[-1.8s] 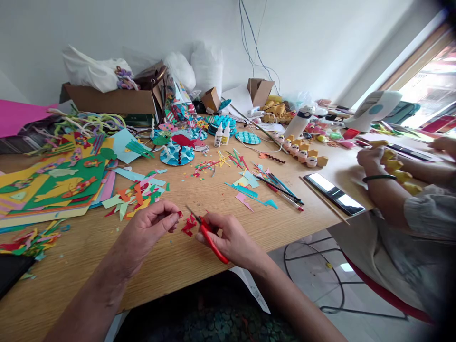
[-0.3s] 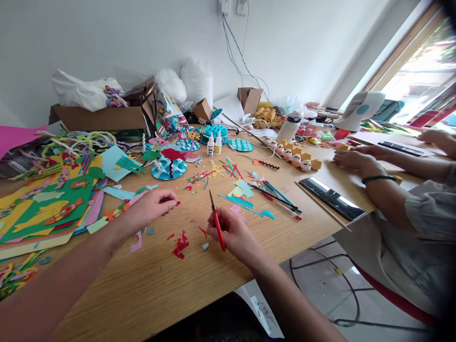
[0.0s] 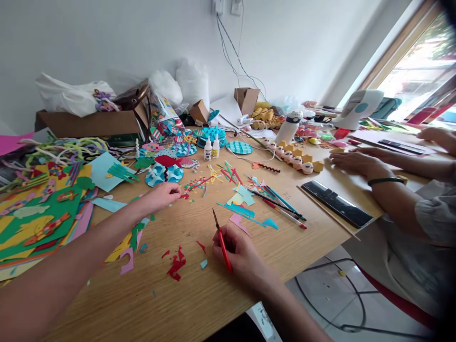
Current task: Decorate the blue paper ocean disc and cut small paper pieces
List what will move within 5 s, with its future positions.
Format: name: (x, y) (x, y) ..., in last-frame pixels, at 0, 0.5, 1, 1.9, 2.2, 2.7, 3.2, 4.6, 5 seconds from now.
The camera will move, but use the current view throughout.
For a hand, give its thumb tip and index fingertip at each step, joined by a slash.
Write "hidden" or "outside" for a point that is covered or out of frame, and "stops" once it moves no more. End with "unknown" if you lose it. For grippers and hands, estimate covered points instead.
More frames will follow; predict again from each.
red-handled scissors: (222, 244) (224, 246) (231, 238) (232, 240) (231, 240) (223, 248) (224, 250) (242, 242) (241, 243)
bunch of red paper scraps: (175, 265) (175, 265) (175, 265) (175, 265) (178, 265) (180, 266) (186, 266) hidden (200, 247)
left hand: (181, 196)/(179, 200) (181, 192)/(180, 196) (180, 218)/(181, 223) (176, 249)/(176, 255) (176, 251)/(174, 256) (171, 278)/(181, 265) (179, 264)/(184, 272) (213, 248)/(211, 255) (195, 246)/(195, 249)
right hand: (212, 251)/(221, 248) (215, 250)/(220, 249) (217, 245)/(221, 241) (218, 245)/(222, 242) (218, 245)/(221, 242) (220, 252)/(222, 255) (218, 252)/(221, 257) (232, 246)/(235, 245) (231, 247)/(234, 247)

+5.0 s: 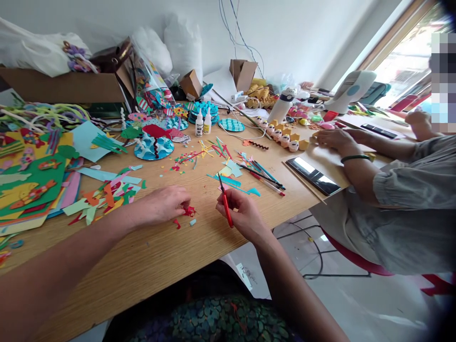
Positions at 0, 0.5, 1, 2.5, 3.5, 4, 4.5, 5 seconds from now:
bunch of red paper scraps: (190, 210) (191, 211) (192, 211) (176, 222) hidden hidden hidden hidden
left hand: (185, 208)/(185, 211) (186, 212)/(189, 214) (189, 207)/(189, 214) (175, 212)/(178, 220) (148, 211)/(147, 216) (149, 211)/(152, 218) (157, 215)/(158, 221) (129, 208)/(132, 215)

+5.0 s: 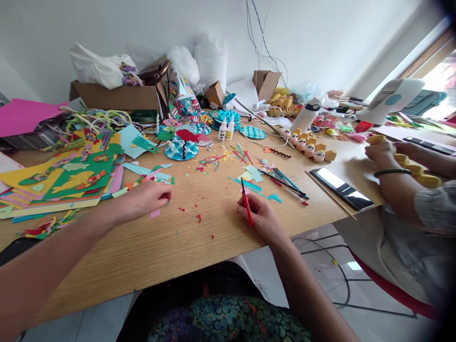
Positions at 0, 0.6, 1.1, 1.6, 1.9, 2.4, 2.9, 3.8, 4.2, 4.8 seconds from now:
bunch of red paper scraps: hidden (33, 214) (37, 228) stops
left hand: (164, 199)/(165, 205) (22, 221)/(28, 225) (29, 216)/(36, 219) (139, 203)/(140, 209) (170, 198)/(172, 204) (163, 202)/(165, 205) (180, 206)/(180, 210) (193, 205)/(194, 208) (195, 211)/(196, 216) (197, 215)/(198, 218)

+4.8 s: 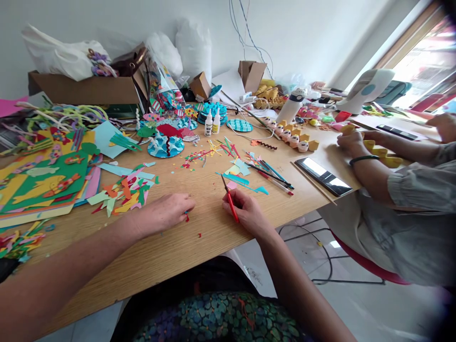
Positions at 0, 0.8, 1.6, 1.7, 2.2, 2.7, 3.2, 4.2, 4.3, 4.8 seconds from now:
left hand: (184, 214)/(185, 217) (174, 206)/(173, 212) (176, 210)/(175, 212) (176, 210)/(175, 213) (174, 209)/(177, 216) (180, 217)/(183, 216) (182, 216)/(183, 220) (21, 206)/(20, 212) outside outside/(0, 227)

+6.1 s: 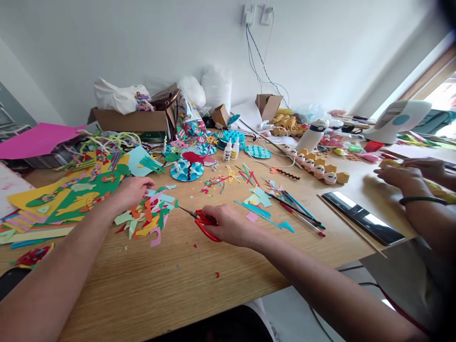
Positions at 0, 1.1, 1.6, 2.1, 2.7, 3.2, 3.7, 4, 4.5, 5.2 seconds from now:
red-handled scissors: (202, 220) (195, 224) (198, 220) (200, 219) (198, 221) (199, 218) (212, 207) (231, 254) (210, 259) (198, 254)
green paper piece: (162, 219) (162, 219) (162, 219) (162, 219) (162, 219) (162, 219) (178, 207) (190, 206) (198, 213) (190, 209)
left hand: (147, 186)/(156, 188) (161, 189)/(164, 189) (158, 188)/(162, 190) (155, 188)/(160, 190) (162, 191)/(167, 189) (160, 182)/(163, 183) (181, 201)/(175, 198) (192, 201)/(185, 198) (198, 208)/(194, 210) (191, 210)/(187, 213)
right hand: (204, 226)/(207, 228) (194, 227)/(195, 224) (197, 224)/(197, 223) (201, 222)/(202, 224) (199, 226)/(200, 226) (199, 223)/(201, 225) (197, 215)/(204, 212) (226, 236)/(210, 256) (215, 235)/(196, 264) (200, 233)/(183, 254)

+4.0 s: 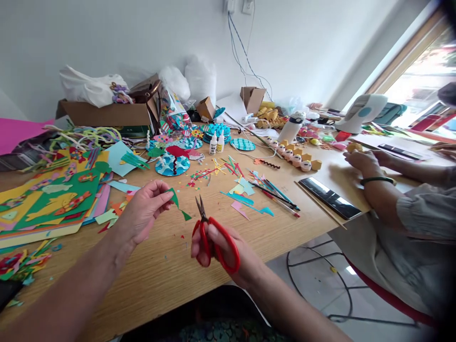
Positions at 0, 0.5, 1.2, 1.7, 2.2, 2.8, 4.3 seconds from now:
red-handled scissors: (212, 237) (195, 245) (182, 242) (183, 239) (178, 236) (197, 213) (207, 246)
green paper piece: (175, 199) (184, 206) (176, 202) (174, 205) (161, 209) (181, 218) (189, 213)
left hand: (175, 194)/(168, 191) (182, 200)/(178, 203) (175, 202)/(172, 206) (178, 208)/(173, 211) (166, 210)/(161, 212) (184, 222)/(182, 226) (193, 214)/(189, 215)
right hand: (206, 222)/(194, 242) (199, 223)/(181, 251) (183, 222)/(168, 244) (179, 221)/(169, 241) (172, 222)/(168, 243) (176, 221)/(186, 212) (197, 235)/(206, 247)

